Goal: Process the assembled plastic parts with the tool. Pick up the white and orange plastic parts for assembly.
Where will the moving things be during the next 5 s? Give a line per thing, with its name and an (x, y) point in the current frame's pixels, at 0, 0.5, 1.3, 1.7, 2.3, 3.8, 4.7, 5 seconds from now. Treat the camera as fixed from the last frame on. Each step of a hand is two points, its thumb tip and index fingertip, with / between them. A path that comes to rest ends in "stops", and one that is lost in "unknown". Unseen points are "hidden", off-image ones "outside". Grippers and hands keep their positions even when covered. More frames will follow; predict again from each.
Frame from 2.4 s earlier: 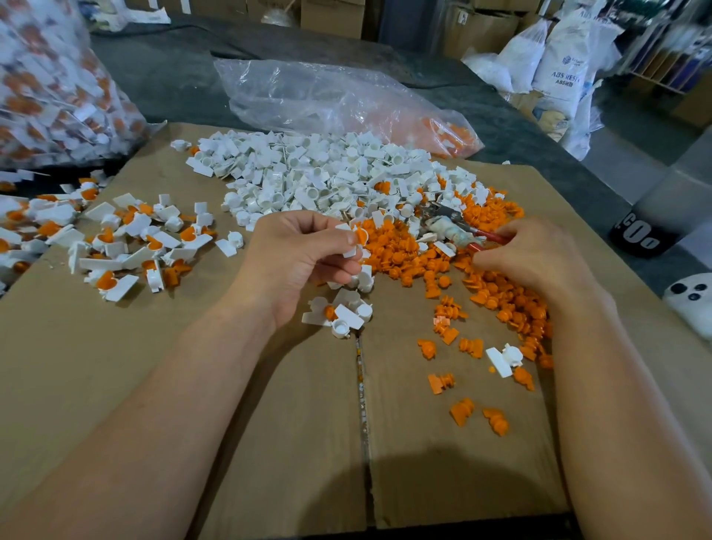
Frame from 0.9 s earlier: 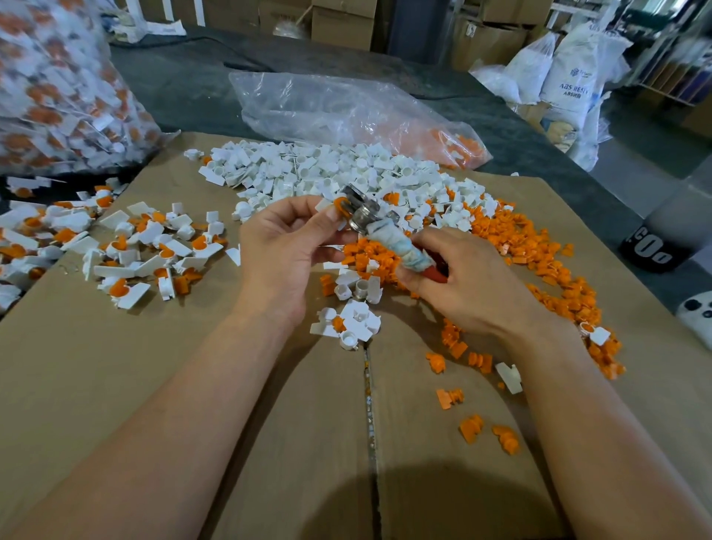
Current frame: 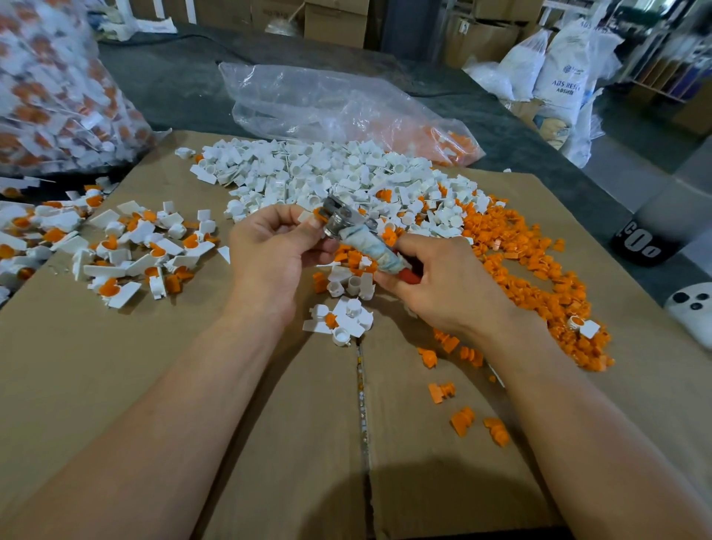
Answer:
pliers with taped red and black handles: (376, 247) (388, 234) (450, 242) (448, 241) (478, 249) stops
white plastic part: hidden hidden hidden (324, 275) (348, 246) (351, 240) (366, 249) (369, 260)
left hand: (319, 221)/(318, 220) (315, 211)/(310, 210) (325, 263)/(326, 246) (324, 280)/(332, 263) (363, 249)/(355, 244) (366, 258)/(361, 226) (373, 265)/(376, 238) (376, 268)/(384, 240)
right hand: (368, 274)/(392, 275) (381, 256)/(401, 222) (433, 266)/(467, 235) (429, 263)/(464, 240) (376, 260)/(378, 219) (375, 245)/(374, 232) (372, 250)/(377, 252) (373, 256)/(376, 259)

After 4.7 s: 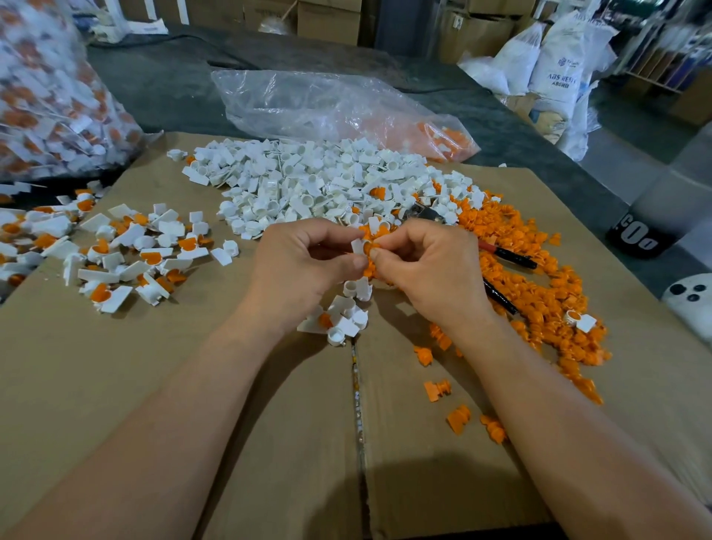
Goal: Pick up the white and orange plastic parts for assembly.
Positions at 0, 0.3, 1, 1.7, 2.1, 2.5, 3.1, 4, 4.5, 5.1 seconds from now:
pliers with taped red and black handles: (483, 247) (483, 247) (483, 247) (483, 247) (483, 247) (483, 247) (483, 247) (483, 247) (483, 247) (450, 245)
white plastic part: (359, 247) (362, 259) (346, 246) (349, 250) (351, 252) (347, 251) (344, 252) (349, 247) (350, 249) (340, 240)
orange plastic part: (368, 249) (365, 250) (357, 253) (361, 258) (363, 259) (360, 259) (356, 258) (365, 258) (365, 259) (353, 244)
left hand: (367, 264)/(369, 236) (369, 267)/(377, 238) (351, 259)/(358, 238) (358, 267)/(351, 262) (361, 267)/(353, 267) (356, 269)/(353, 262) (355, 271)/(348, 263) (360, 264)/(354, 259) (361, 266)/(354, 261) (351, 254)/(346, 249)
right hand: (365, 248)/(370, 251) (367, 255)/(370, 258) (351, 261)/(354, 243) (354, 272)/(357, 225) (348, 275)/(352, 242) (354, 273)/(350, 231) (350, 276)/(347, 232) (360, 272)/(359, 220) (355, 273)/(353, 226) (440, 272)/(476, 233)

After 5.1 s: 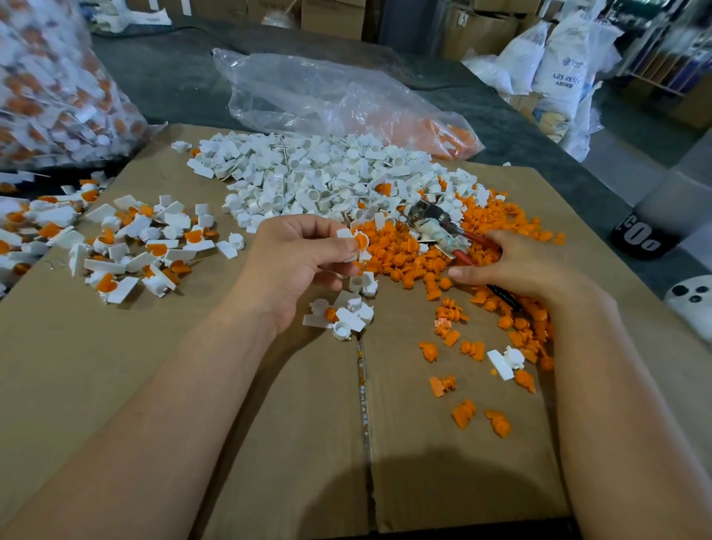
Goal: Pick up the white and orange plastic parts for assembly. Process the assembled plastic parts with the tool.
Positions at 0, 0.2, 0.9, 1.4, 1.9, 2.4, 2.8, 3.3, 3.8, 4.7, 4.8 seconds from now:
pliers with taped red and black handles: (456, 242) (456, 241) (436, 203) (384, 229) (377, 237) (370, 241) (375, 233) (443, 225) (449, 235) (493, 245) (493, 245)
white plastic part: (347, 235) (344, 233) (318, 209) (308, 200) (307, 206) (300, 214) (311, 216) (181, 183) hidden hidden hidden
orange plastic part: (360, 239) (358, 239) (332, 206) (322, 196) (319, 202) (312, 211) (323, 212) (164, 181) (160, 244) stops
white plastic part: hidden hidden hidden hidden hidden hidden hidden hidden (342, 267) (344, 258) (343, 249)
left hand: (358, 249)/(353, 244) (356, 248)/(351, 244) (335, 215)/(323, 209) (323, 204)/(315, 201) (320, 212)/(314, 208) (313, 223)/(307, 219) (325, 221)/(314, 216) (173, 183)/(203, 195) (316, 225)/(322, 225) (352, 251)/(344, 250) (352, 247)/(343, 248)
right hand: (445, 269)/(480, 231) (446, 270)/(477, 237) (436, 225)/(444, 184) (383, 253)/(391, 213) (376, 257)/(383, 249) (369, 262)/(386, 260) (378, 258)/(385, 223) (431, 246)/(465, 210) (434, 262)/(471, 233) (392, 251)/(393, 242) (391, 251)/(394, 244)

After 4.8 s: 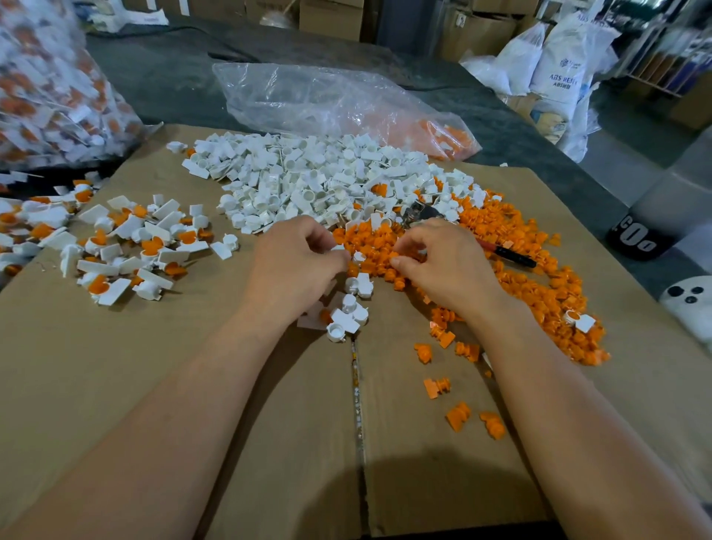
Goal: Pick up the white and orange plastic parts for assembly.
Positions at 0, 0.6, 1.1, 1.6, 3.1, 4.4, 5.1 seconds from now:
white plastic part: (338, 249) (340, 230) (352, 246) (358, 243) (352, 243) stops
orange plastic part: hidden (383, 233) (374, 245) (371, 242) (364, 251) stops
left hand: (347, 248)/(338, 249) (348, 225)/(346, 239) (357, 258)/(358, 237) (376, 256)/(361, 239) (360, 261)/(371, 244) (365, 261)/(360, 254) (360, 260)/(352, 248)
right hand: (387, 252)/(389, 245) (383, 237)/(376, 220) (365, 243)/(376, 230) (370, 240)/(381, 232) (357, 263)/(361, 227) (360, 272)/(358, 218) (360, 275)/(356, 220)

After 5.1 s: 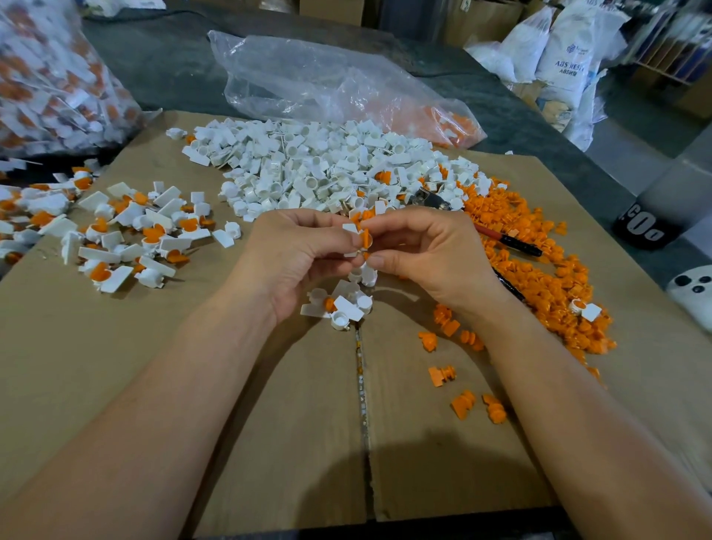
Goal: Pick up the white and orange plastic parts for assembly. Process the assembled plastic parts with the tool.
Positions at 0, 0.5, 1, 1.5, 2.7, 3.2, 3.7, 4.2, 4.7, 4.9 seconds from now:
pliers with taped red and black handles: (481, 232) (481, 232) (481, 232) (481, 232) (460, 205) (403, 207) (385, 220) (377, 227) (389, 217) (424, 208)
white plastic part: (352, 229) (354, 233) (357, 231) (358, 233) (328, 212) (308, 191) (309, 189) (305, 200) (298, 189) (269, 167)
orange plastic part: (366, 238) (369, 241) (371, 243) (372, 242) (344, 213) (324, 190) (323, 187) (318, 199) (311, 183) (254, 159)
left hand: (364, 247)/(356, 235) (368, 253)/(361, 241) (372, 249)/(366, 241) (372, 252)/(368, 240) (342, 224)/(337, 215) (325, 197)/(319, 192) (323, 195)/(319, 190) (317, 206)/(313, 202) (314, 191)/(310, 196) (257, 163)/(274, 178)
right hand: (364, 263)/(360, 207) (362, 255)/(362, 208) (362, 263)/(367, 203) (365, 259)/(366, 210) (482, 237)/(490, 202) (400, 229)/(410, 192) (384, 244)/(391, 227) (379, 250)/(399, 252) (391, 238)/(400, 204) (418, 228)/(439, 185)

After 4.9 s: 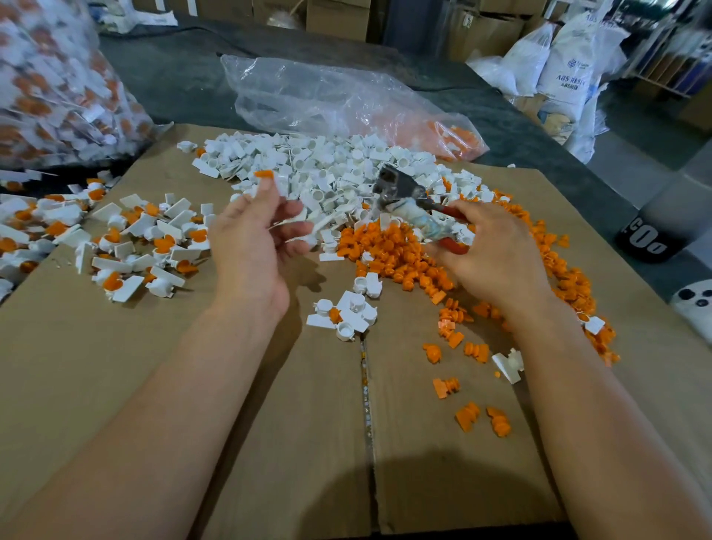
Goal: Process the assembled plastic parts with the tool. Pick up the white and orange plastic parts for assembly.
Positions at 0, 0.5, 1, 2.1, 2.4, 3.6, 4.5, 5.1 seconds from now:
pliers with taped red and black handles: (428, 222) (462, 232) (459, 241) (498, 248) stops
white plastic part: hidden hidden (311, 251) (333, 243) (341, 243) (363, 242) (368, 252) (359, 242)
orange plastic part: hidden hidden hidden hidden (406, 251) (377, 245) (380, 254) (372, 251)
left hand: (267, 177)/(283, 191) (277, 197)/(279, 190) (315, 243)/(314, 237) (335, 244)/(339, 230) (347, 261)/(348, 233) (373, 262)/(375, 240) (378, 275)/(381, 249) (367, 258)/(363, 250)
right hand: (422, 240)/(443, 198) (451, 257)/(487, 216) (443, 268)/(476, 230) (403, 264)/(406, 255) (395, 265)/(392, 241) (375, 254)/(369, 210) (378, 265)/(377, 220) (366, 265)/(366, 221)

